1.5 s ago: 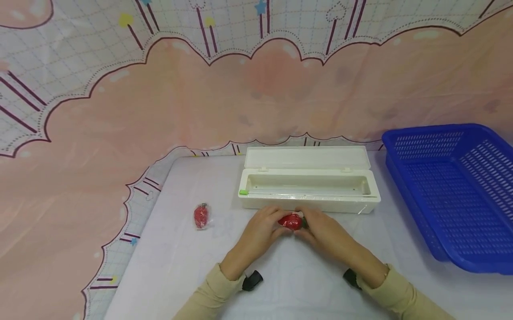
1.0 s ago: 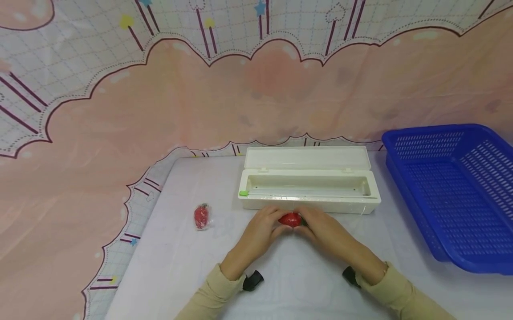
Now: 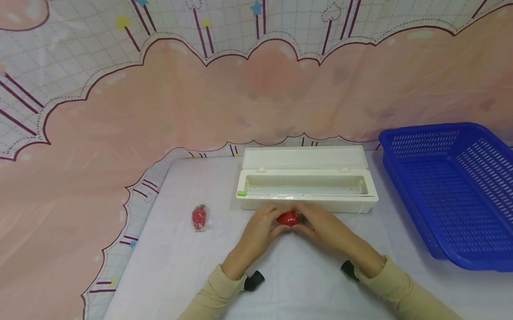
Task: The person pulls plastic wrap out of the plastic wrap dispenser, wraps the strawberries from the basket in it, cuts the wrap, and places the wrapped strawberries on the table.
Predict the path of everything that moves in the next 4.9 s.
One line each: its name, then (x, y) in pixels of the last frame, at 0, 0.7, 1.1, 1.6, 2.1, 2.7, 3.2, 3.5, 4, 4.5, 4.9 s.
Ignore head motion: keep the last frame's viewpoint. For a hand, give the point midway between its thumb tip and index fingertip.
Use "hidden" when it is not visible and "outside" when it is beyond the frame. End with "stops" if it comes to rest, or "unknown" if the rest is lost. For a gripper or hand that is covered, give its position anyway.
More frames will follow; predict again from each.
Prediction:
sheet of clear plastic wrap: (300, 211) (299, 214) (299, 214) (298, 215) (294, 217) stops
left hand: (285, 220) (284, 221) (283, 220) (280, 220) (265, 218) (233, 195) (234, 191) (235, 192) (239, 192) (254, 193) (264, 193)
right hand: (286, 219) (286, 221) (285, 221) (285, 221) (274, 217) (272, 219) (271, 217) (269, 216) (270, 220) stops

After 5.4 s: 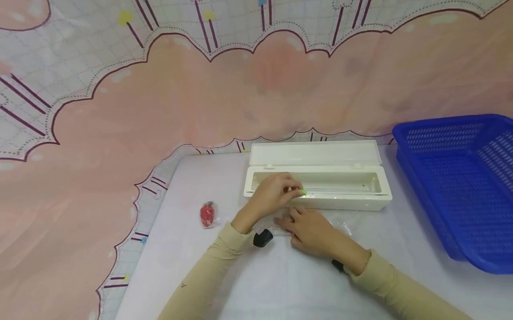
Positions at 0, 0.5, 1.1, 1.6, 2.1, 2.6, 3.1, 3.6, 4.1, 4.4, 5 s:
white plastic wrap dispenser: (317, 180) (316, 179) (317, 179) (324, 178) (334, 177) stops
sheet of clear plastic wrap: (306, 219) (312, 221) (312, 224) (314, 225) (316, 224) (314, 226) (318, 226) stops
left hand: (295, 193) (313, 192) (332, 195) (355, 196) (364, 196) (367, 195) (377, 187) (374, 186) (370, 187) (374, 186) (385, 184)
right hand: (278, 226) (283, 232) (283, 236) (282, 236) (283, 237) (283, 236) (284, 235) (283, 235) (285, 235) (285, 235) (289, 237)

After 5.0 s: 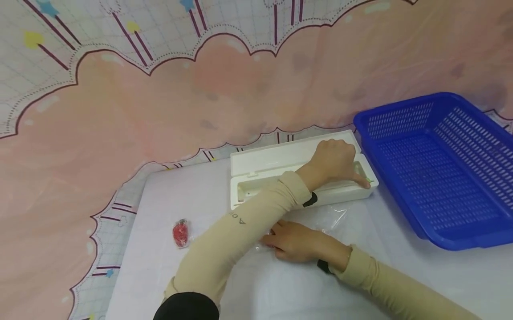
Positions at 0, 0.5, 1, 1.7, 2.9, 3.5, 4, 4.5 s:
sheet of clear plastic wrap: (293, 227) (291, 228) (289, 229) (288, 228) (281, 234) (279, 233) (275, 234) (275, 233)
left hand: (350, 176) (340, 171) (314, 186) (265, 214) (260, 245) (261, 245) (256, 247) (254, 248)
right hand: (264, 244) (260, 242) (262, 244) (257, 242) (258, 240) (259, 240) (270, 242) (278, 241)

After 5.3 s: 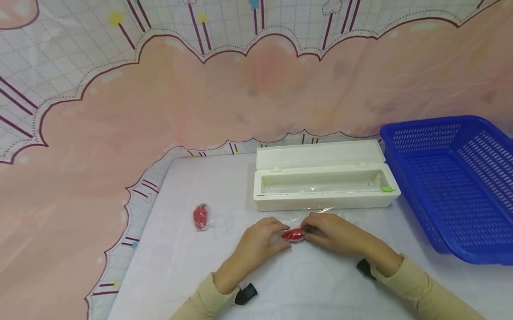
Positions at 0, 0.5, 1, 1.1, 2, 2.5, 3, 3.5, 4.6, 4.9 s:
left hand: (284, 237) (284, 234) (283, 232) (283, 231) (284, 233) (283, 228) (281, 227) (279, 227) (284, 223) (284, 223)
right hand: (297, 234) (294, 230) (291, 234) (291, 233) (288, 228) (290, 226) stops

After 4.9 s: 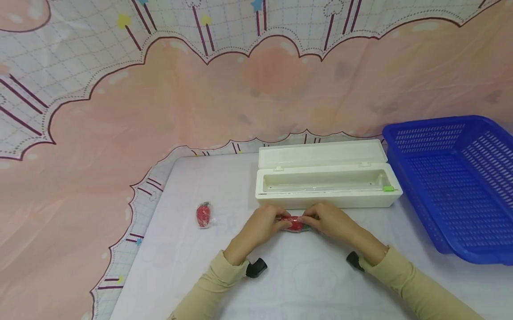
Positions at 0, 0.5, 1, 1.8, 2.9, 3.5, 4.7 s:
red strawberry: (295, 224) (293, 225) (287, 220) (279, 211) (269, 187) (262, 178) (292, 194)
sheet of clear plastic wrap: (296, 222) (294, 223) (290, 219) (288, 209) (276, 179) (268, 167) (293, 187)
left hand: (286, 222) (285, 224) (280, 222) (269, 214) (257, 192) (250, 184) (284, 194)
right hand: (294, 223) (292, 223) (289, 219) (302, 199) (319, 184) (316, 189) (285, 192)

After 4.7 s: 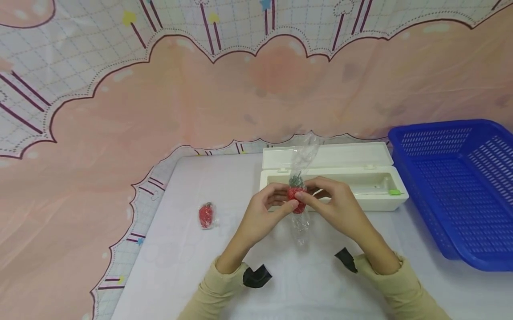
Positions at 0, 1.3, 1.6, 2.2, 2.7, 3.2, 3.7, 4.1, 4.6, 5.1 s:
red strawberry: (297, 196) (296, 206) (298, 210) (299, 214) (301, 211) (301, 209) (302, 207) (299, 204) (297, 203) (298, 199)
sheet of clear plastic wrap: (299, 189) (297, 199) (298, 202) (298, 217) (300, 214) (301, 214) (302, 213) (299, 211) (298, 209) (298, 206)
left hand: (290, 197) (290, 204) (292, 207) (293, 213) (292, 211) (293, 208) (295, 206) (292, 204) (291, 203) (287, 201)
right hand: (291, 194) (305, 188) (298, 191) (298, 195) (300, 192) (298, 195) (296, 198) (296, 198) (293, 196) (291, 201)

